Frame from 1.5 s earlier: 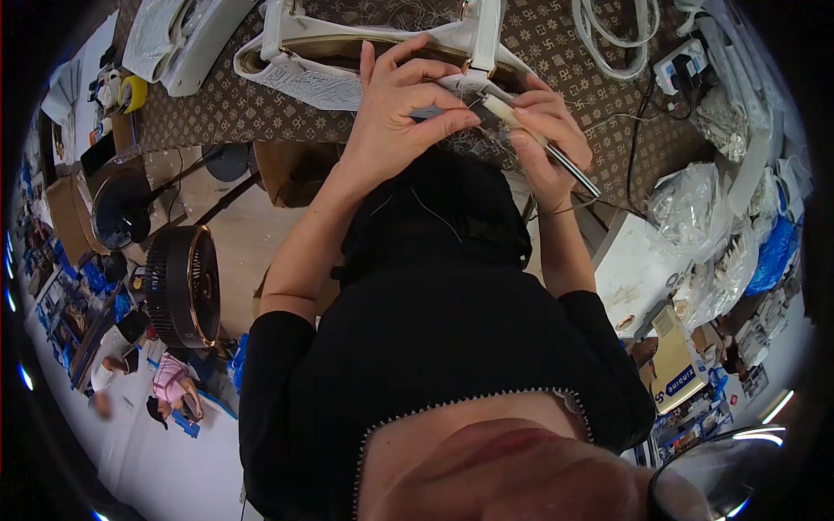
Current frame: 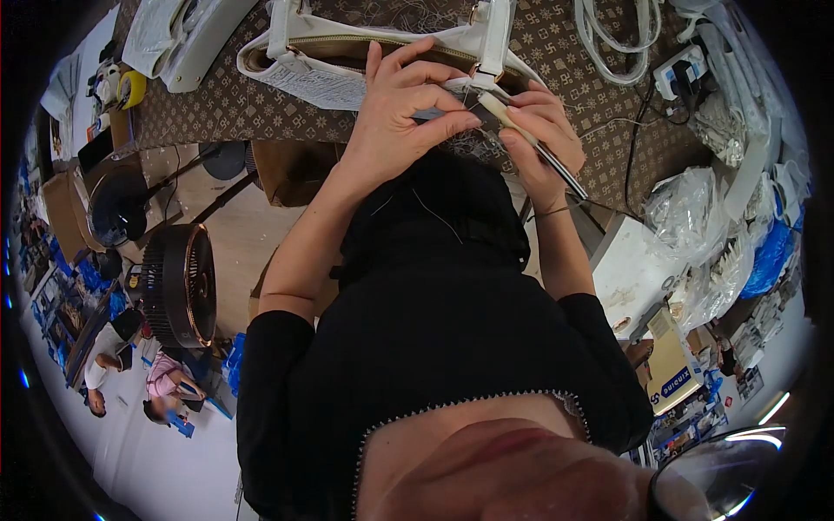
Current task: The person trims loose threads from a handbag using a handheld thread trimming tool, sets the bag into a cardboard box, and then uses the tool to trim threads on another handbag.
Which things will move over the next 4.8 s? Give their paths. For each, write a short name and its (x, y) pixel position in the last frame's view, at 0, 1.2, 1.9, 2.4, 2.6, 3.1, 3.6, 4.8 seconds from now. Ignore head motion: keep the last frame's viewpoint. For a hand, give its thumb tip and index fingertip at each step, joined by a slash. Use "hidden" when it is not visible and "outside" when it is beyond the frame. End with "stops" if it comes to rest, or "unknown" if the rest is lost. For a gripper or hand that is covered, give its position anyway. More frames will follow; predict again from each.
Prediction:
white patterned handbag: (358, 72) (384, 80) (373, 78) (365, 78) (364, 79) (366, 81) (365, 83) (363, 88)
pen-shaped thread trimming tool: (533, 142) (558, 181) (383, 106) (381, 108) (380, 108) (379, 109) (377, 110) (357, 114)
left hand: (471, 126)/(460, 119) (305, 87)/(276, 58) (332, 91)/(295, 56) (335, 97)/(296, 56) (338, 99)/(297, 56) (345, 103)/(303, 54) (351, 108)/(306, 53) (353, 115)/(306, 45)
right hand: (495, 131)/(507, 112) (531, 179)/(532, 148) (344, 105)/(343, 80) (345, 108)/(339, 84) (344, 108)/(338, 84) (342, 109)/(336, 85) (342, 110)/(334, 86) (324, 116)/(313, 94)

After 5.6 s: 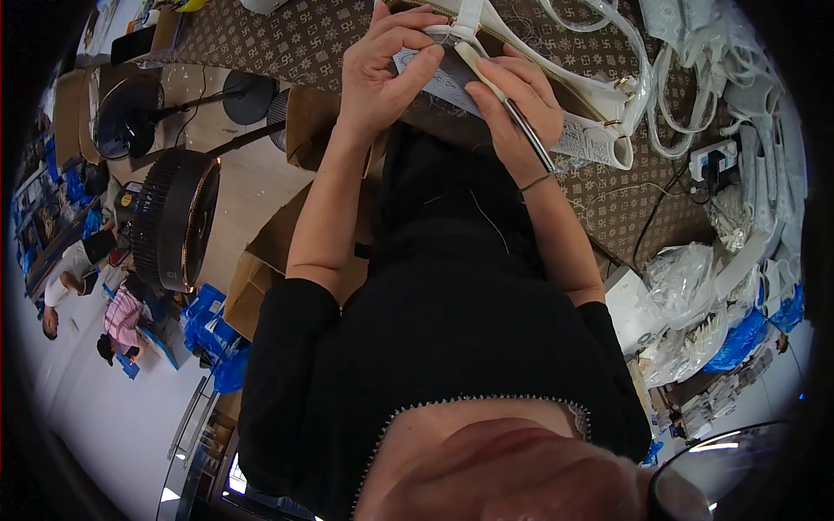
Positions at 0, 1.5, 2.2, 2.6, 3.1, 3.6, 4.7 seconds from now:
white patterned handbag: (513, 85) (519, 125) (363, 220) (313, 374) (330, 381) hidden hidden
pen-shaped thread trimming tool: (506, 106) (691, 250) (624, 47) (480, 12) (464, 68) (601, 110) (678, 196)
left hand: (483, 114)/(480, 20) (449, 113)/(441, 83) (342, 256)/(323, 252) (322, 391)/(331, 396) (334, 367)/(330, 375) (386, 170)/(378, 169) unknown
right hand: (465, 88)/(477, 64) (682, 268)/(705, 219) (618, 22)/outside (468, 3)/outside (416, 62)/(387, 35) (583, 88)/(559, 49) (691, 180)/(694, 159)

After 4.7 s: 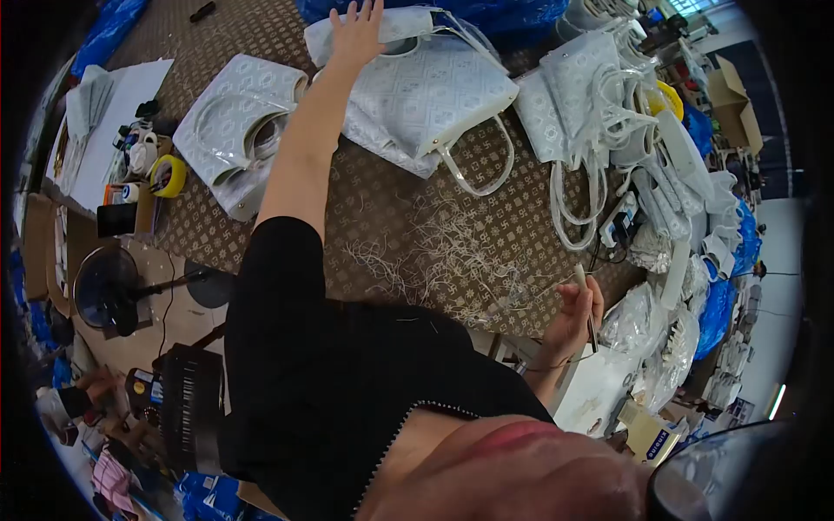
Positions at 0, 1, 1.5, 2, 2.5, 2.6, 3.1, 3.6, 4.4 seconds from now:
pen-shaped thread trimming tool: (586, 307) (618, 301) (653, 325) (601, 296) (598, 299) (599, 300) (600, 306) (631, 297) (577, 301)
white patterned handbag: (380, 30) (288, 73) (527, 292) (503, 309) (503, 301) (503, 299) (530, 301) (532, 267) (526, 313)
white patterned handbag: (430, 94) (430, 94) (430, 94) (430, 94) (405, 100) (408, 101) (517, 172) stops
left hand: (364, 42)/(362, 10) (195, 62)/(186, 60) (463, 290)/(463, 263) (403, 260)/(392, 251) (394, 123)/(385, 127) (410, 131)/(389, 120) (490, 328)/(492, 276) (474, 241)/(475, 229) (446, 312)/(474, 286)
right hand: (591, 295)/(591, 277) (622, 288)/(619, 273) (659, 319)/(661, 302) (597, 285)/(594, 271) (601, 288)/(595, 275) (599, 289)/(595, 277) (603, 297)/(596, 282) (631, 286)/(634, 271) (574, 294)/(567, 281)

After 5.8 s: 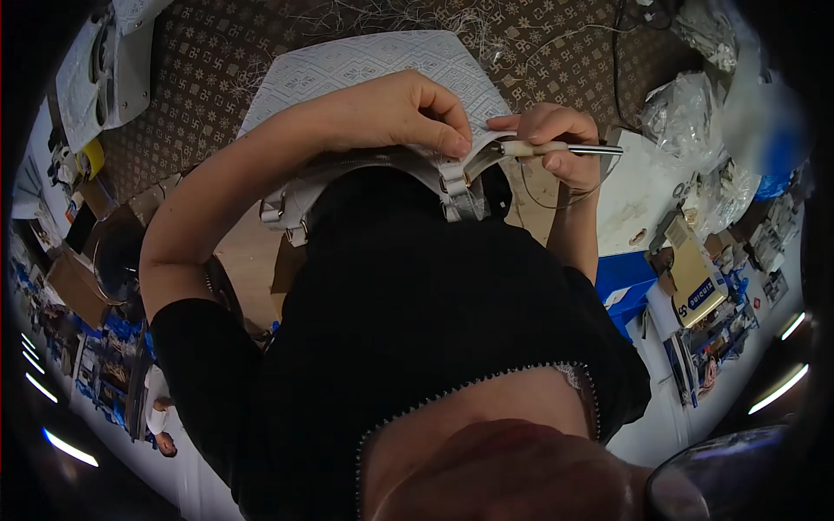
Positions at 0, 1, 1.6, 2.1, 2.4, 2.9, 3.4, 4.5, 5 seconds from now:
pen-shaped thread trimming tool: (560, 148) (544, 155) (544, 155) (544, 155) (543, 155) (544, 156) (550, 149) (523, 141) (522, 142)
white patterned handbag: (378, 98) (365, 104) (363, 106) (363, 106) (364, 107) (363, 108) (367, 107) (353, 112) (352, 114)
left hand: (469, 153)/(461, 153) (469, 145)/(459, 152) (469, 146)/(459, 153) (470, 147)/(458, 154) (470, 148)/(458, 155) (470, 148)/(458, 155) (443, 138)/(449, 136) (437, 166)/(429, 165) (439, 166)/(431, 165)
right hand: (549, 165)/(534, 143) (512, 171)/(504, 157) (511, 172)/(503, 158) (514, 173)/(503, 157) (516, 171)/(504, 157) (512, 170)/(505, 157) (522, 168)/(511, 150) (492, 166)/(479, 154) (487, 166)/(477, 155)

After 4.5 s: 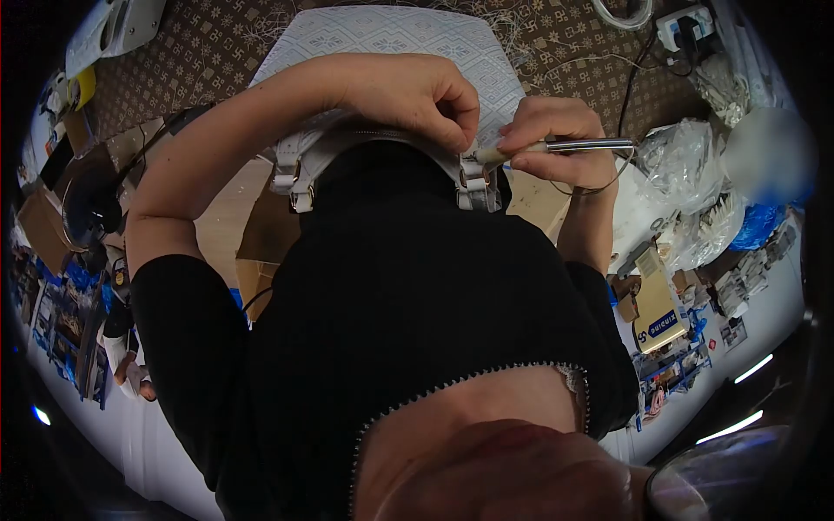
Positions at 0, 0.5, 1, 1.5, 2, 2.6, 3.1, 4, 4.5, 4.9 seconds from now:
pen-shaped thread trimming tool: (553, 146) (551, 147) (551, 147) (552, 147) (550, 147) (565, 126) (554, 150) (536, 68) (524, 61) (523, 63)
white patterned handbag: (391, 76) (389, 77) (388, 78) (386, 78) (384, 78) (375, 79) (439, 77) (429, 68) stops
right hand: (516, 162)/(507, 148) (511, 162)/(505, 148) (511, 163)/(507, 148) (514, 162)/(509, 150) (512, 163)/(506, 149) (543, 131)/(530, 116) (558, 154)/(527, 111) (513, 48)/(487, 24) stops

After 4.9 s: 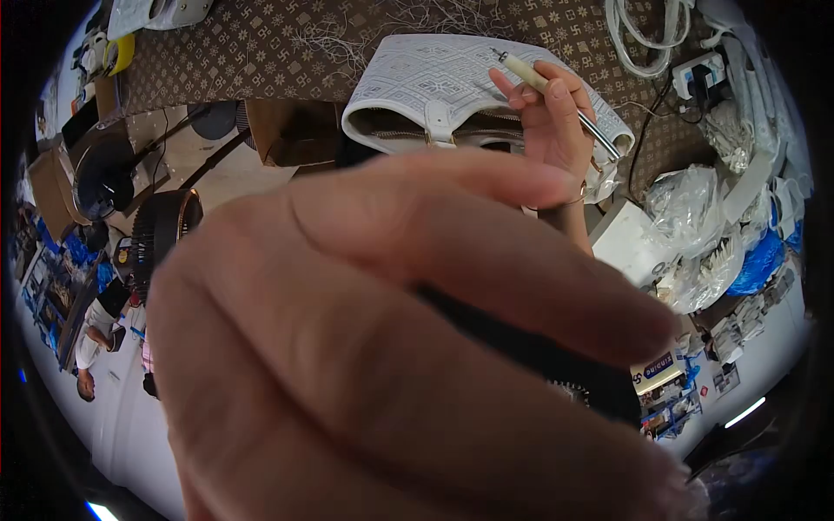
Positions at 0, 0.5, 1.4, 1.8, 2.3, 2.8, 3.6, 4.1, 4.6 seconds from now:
pen-shaped thread trimming tool: (560, 102) (562, 105) (538, 174) (538, 168) (534, 168) (534, 167) (533, 157) (526, 153) hidden
white patterned handbag: (480, 99) (495, 106) (487, 99) (481, 97) (479, 94) (480, 95) (470, 93) (465, 92) (463, 93)
left hand: (417, 302)/(504, 239) (456, 108)/(460, 110) (450, 133)/(444, 132) (455, 133)/(449, 132) (455, 135)/(446, 132) (455, 136)/(446, 133) (428, 144)/(434, 138) stops
right hand: (557, 86)/(535, 64) (560, 93)/(536, 69) (505, 180)/(503, 159) (504, 173)/(501, 155) (500, 174)/(499, 153) (500, 172)/(499, 154) (498, 164)/(493, 143) (489, 162)/(482, 142) unknown

